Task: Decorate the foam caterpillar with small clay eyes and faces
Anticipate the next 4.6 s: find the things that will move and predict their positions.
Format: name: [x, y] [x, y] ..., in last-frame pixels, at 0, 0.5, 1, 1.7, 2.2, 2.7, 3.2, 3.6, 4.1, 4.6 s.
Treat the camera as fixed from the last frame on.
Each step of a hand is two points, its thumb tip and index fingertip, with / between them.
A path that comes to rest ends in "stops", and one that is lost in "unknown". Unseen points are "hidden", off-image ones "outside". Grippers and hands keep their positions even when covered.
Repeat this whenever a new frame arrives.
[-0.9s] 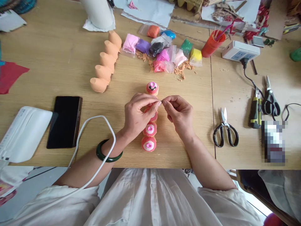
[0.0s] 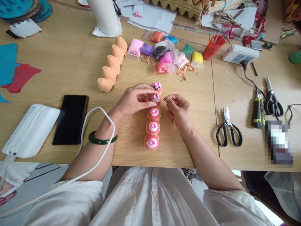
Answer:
left hand: [157, 104]/[160, 95] [159, 102]/[166, 93] [159, 100]/[166, 92] [164, 101]/[167, 95] [163, 100]/[166, 98] [159, 95]/[165, 90] [163, 99]/[165, 92] [160, 100]/[164, 92] [158, 100]/[164, 93] [158, 101]/[164, 93]

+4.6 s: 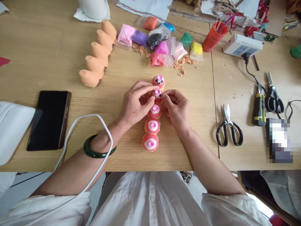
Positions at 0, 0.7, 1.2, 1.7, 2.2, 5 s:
left hand: [152, 97]/[160, 88] [160, 95]/[159, 89] [159, 96]/[159, 89] [158, 95]/[159, 88] [155, 95]/[159, 86] unknown
right hand: [159, 89]/[163, 97] [165, 105]/[158, 97] [164, 106]/[158, 94] [164, 106]/[158, 96] [175, 94]/[167, 89] [182, 86]/[177, 83]

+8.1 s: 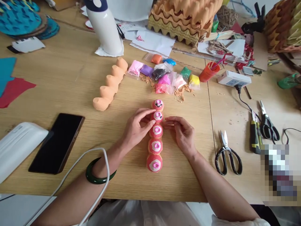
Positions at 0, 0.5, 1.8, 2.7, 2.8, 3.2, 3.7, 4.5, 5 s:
left hand: [155, 120]/[157, 111] [155, 119]/[157, 112] [151, 114]/[153, 108] [166, 138]/[171, 136] [164, 139]/[170, 136] [171, 135]/[165, 144] [170, 138]/[168, 143] [166, 135]/[166, 140] [162, 128]/[164, 137]
right hand: [174, 120]/[168, 120] [169, 128]/[163, 114] [182, 117]/[178, 115] [194, 127]/[167, 119] [181, 135]/[173, 122] [166, 143]/[167, 134] [169, 140]/[168, 138] [168, 140]/[165, 138] [176, 127]/[174, 132]

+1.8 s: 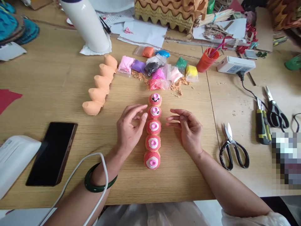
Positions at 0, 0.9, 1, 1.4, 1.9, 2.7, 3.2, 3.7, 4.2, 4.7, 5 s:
left hand: [146, 113]/[148, 107] [164, 140]/[168, 137] [160, 141]/[167, 137] [168, 136]/[163, 146] [167, 139]/[166, 144] [163, 136]/[164, 141] [158, 129]/[161, 138] [160, 134]/[159, 144] [157, 132]/[157, 142] [161, 134]/[163, 139] [169, 138]/[168, 135]
right hand: [180, 114]/[175, 112] [192, 125]/[162, 118] [179, 135]/[169, 121] [163, 144]/[163, 136] [167, 141]/[164, 139] [166, 141]/[161, 140] [173, 126]/[172, 131] [162, 144]/[162, 136] [173, 127]/[171, 138] [169, 130]/[171, 142] [167, 133]/[169, 141]

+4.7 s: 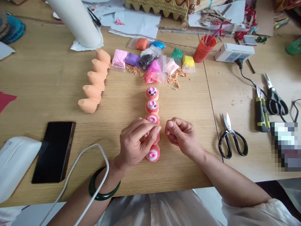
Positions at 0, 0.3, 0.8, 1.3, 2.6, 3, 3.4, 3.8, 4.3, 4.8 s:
left hand: [159, 126]/[161, 131] [167, 130]/[166, 127] [162, 127]/[165, 125] [161, 126]/[161, 129] [162, 128]/[162, 130] [162, 128]/[162, 129] [161, 128]/[167, 122] [162, 128]/[165, 121] [162, 129]/[162, 128] [162, 128]/[165, 121]
right hand: [166, 121]/[169, 134] [164, 124]/[168, 133] [166, 123]/[167, 131] [165, 121]/[166, 134] [165, 121]/[165, 132] [165, 120]/[164, 129] [164, 125]/[162, 132] [164, 124]/[165, 130] [163, 124]/[162, 133] [165, 122]/[165, 127]

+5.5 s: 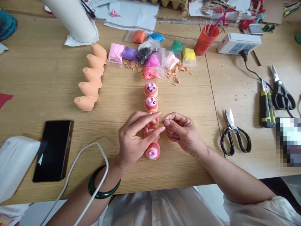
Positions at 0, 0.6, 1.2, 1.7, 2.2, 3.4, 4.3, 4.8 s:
tiny clay speck: hidden [162, 124] hidden hidden hidden [161, 121] [162, 120] [158, 116]
left hand: [163, 126]/[164, 113] [161, 125]/[160, 126] [160, 125]/[167, 121] [161, 125]/[165, 121] [160, 124]/[164, 117] [158, 123]/[164, 120] [158, 123]/[164, 118] [155, 118]/[156, 117]
right hand: [163, 120]/[164, 124] [163, 119]/[161, 127] [163, 121]/[160, 129] [163, 120]/[163, 126] [164, 119]/[164, 125] [162, 118]/[164, 127] [162, 120]/[163, 124] [168, 114]/[164, 118]

